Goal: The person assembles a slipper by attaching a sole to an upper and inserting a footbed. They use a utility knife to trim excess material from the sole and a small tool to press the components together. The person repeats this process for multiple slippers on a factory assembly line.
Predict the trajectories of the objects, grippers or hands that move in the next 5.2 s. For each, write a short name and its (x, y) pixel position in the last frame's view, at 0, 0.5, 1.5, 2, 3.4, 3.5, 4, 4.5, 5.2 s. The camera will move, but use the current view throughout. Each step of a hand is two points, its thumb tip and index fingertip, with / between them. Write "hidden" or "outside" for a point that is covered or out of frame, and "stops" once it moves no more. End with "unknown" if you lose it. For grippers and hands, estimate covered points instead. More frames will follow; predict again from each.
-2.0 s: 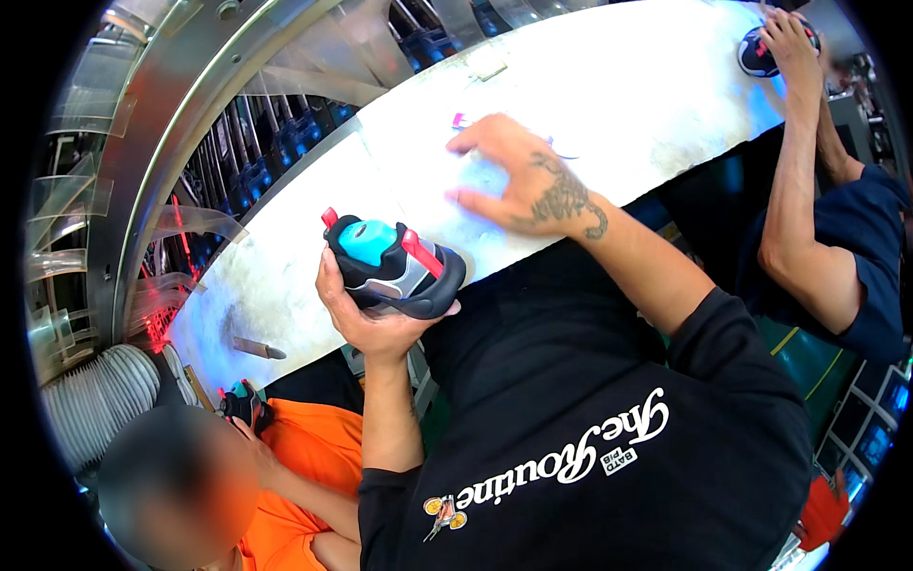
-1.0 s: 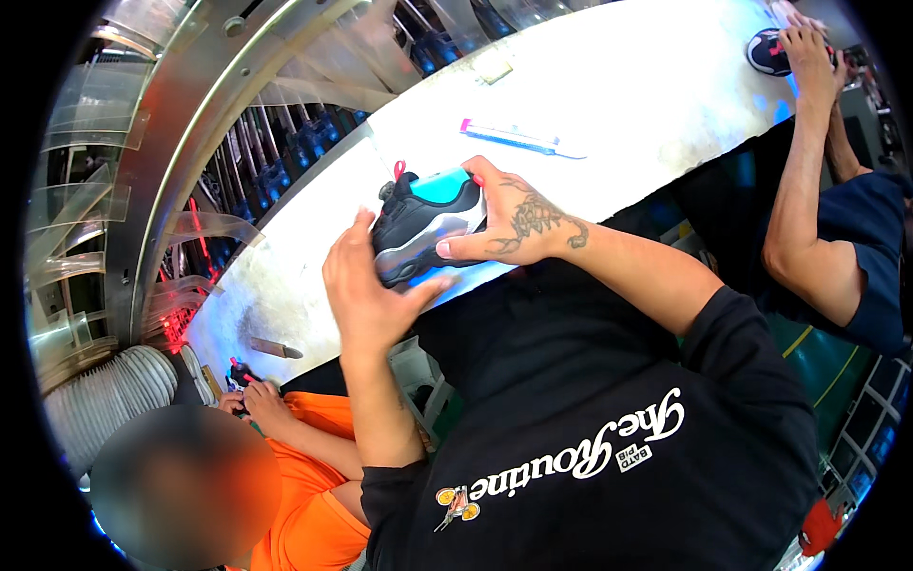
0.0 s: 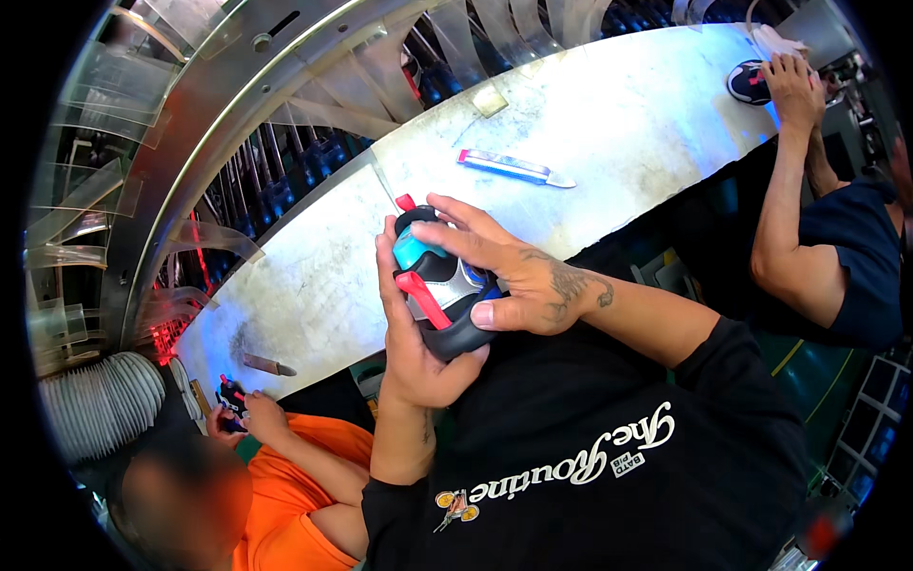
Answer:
black sneaker with sole, red tabs and teal last: (439, 283) (446, 255) (374, 249) (339, 258) (352, 255) (405, 264) (582, 71) hidden hidden
left hand: (489, 340)/(383, 235) (442, 304)/(400, 200) (378, 301)/(327, 296) (314, 304)/(308, 291) (350, 286)/(319, 275) (414, 297)/(366, 272) (437, 266)/(405, 252) (424, 265)/(394, 256) (425, 196)/(410, 184)
right hand: (478, 332)/(419, 232) (460, 307)/(422, 182) (495, 186)/(501, 161) (498, 188)/(501, 161) (490, 256)/(490, 208) (466, 331)/(454, 247) (697, 107)/(669, 53) unknown

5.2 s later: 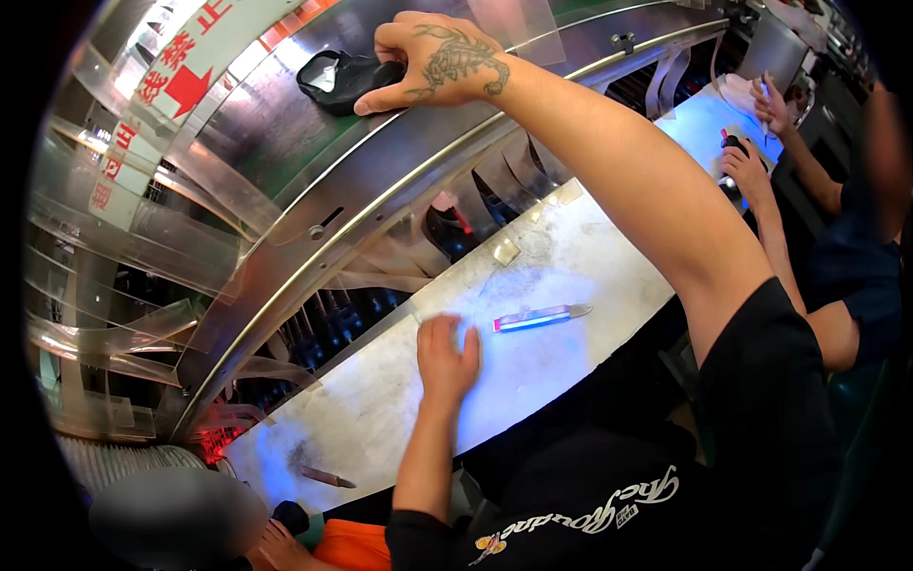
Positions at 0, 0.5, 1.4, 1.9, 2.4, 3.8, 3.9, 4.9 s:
black rubber sole with white insert: (349, 81) (361, 68) (464, 357) (491, 374) (492, 375) (479, 394) stops
black and silver shoe upper on teal last: (449, 217) (446, 212) (416, 406) (429, 410) (447, 446) stops
left hand: (472, 330)/(457, 320) (472, 208)/(432, 198) (412, 385)/(365, 362) (424, 403)/(396, 366) (495, 389)/(477, 377) (437, 373)/(429, 365) (437, 375)/(430, 368) (446, 379)/(446, 376)
right hand: (373, 105)/(397, 61) (395, 73)/(391, 42) (518, 388)/(506, 384) (526, 345)/(520, 329) (503, 368)/(481, 353) (497, 357)/(487, 352) (496, 357)/(486, 352) (466, 376)/(462, 370)

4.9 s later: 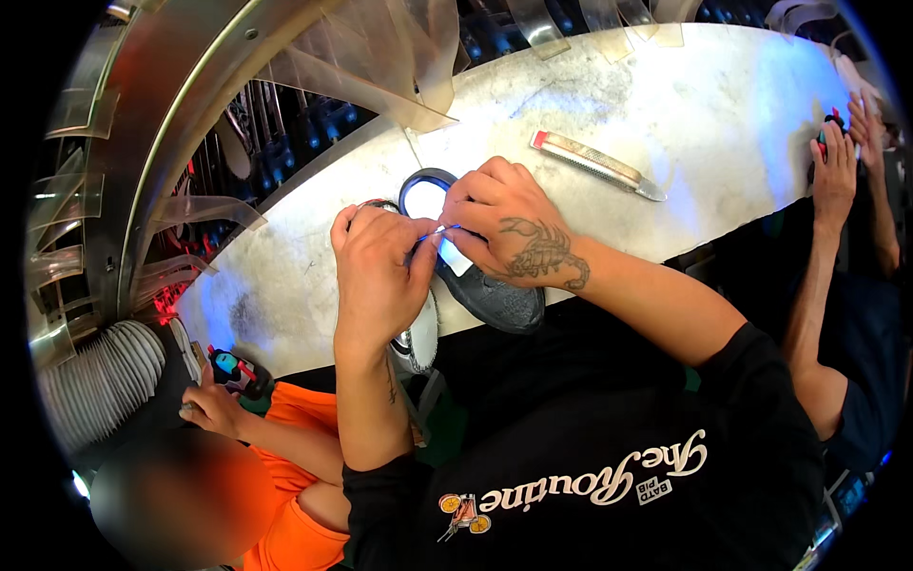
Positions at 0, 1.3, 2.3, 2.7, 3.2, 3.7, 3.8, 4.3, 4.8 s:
left hand: (433, 233)/(433, 229) (443, 250)/(438, 244) (438, 244)/(434, 243) (418, 232)/(410, 230) (425, 235)/(413, 237) (422, 222)/(415, 218) (422, 218)/(417, 214) (434, 213)/(425, 208) (454, 233)/(454, 228)
right hand: (462, 232)/(458, 223) (461, 248)/(462, 237) (456, 246)/(456, 234) (432, 242)/(436, 233) (438, 248)/(444, 226) (416, 189)/(400, 148) (454, 233)/(444, 201) (463, 228)/(470, 220) (476, 238)/(473, 224)

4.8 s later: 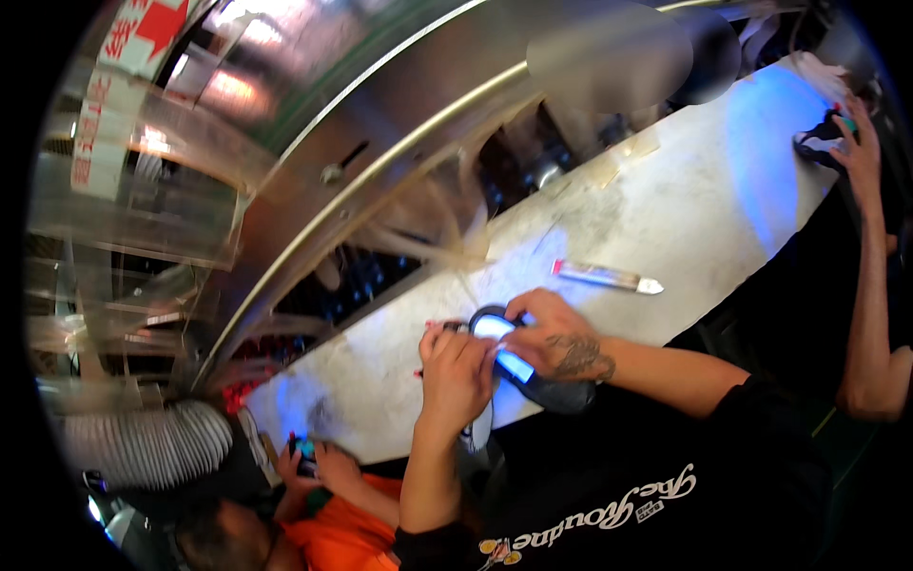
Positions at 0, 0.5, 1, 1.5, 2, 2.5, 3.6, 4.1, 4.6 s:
black rubber sole with white insert: (525, 365) (525, 365) (525, 365) (525, 365) (525, 365) (538, 482) (566, 451) (551, 463) (589, 487)
black and silver shoe upper on teal last: (475, 421) (475, 421) (475, 421) (475, 421) (475, 421) (502, 399) (524, 410) (509, 418) (536, 418)
left hand: (490, 352)/(490, 348) (486, 348)/(486, 345) (483, 350)/(485, 348) (491, 350)/(492, 350) (487, 421)/(445, 410) (497, 448)/(476, 423) (558, 466)/(528, 461) (554, 476)/(520, 470) (583, 497)/(547, 489)
right hand: (510, 353)/(505, 341) (514, 345)/(514, 338) (509, 347)/(508, 339) (515, 348)/(510, 343) (575, 395)/(558, 365) (550, 481)/(530, 461) unknown

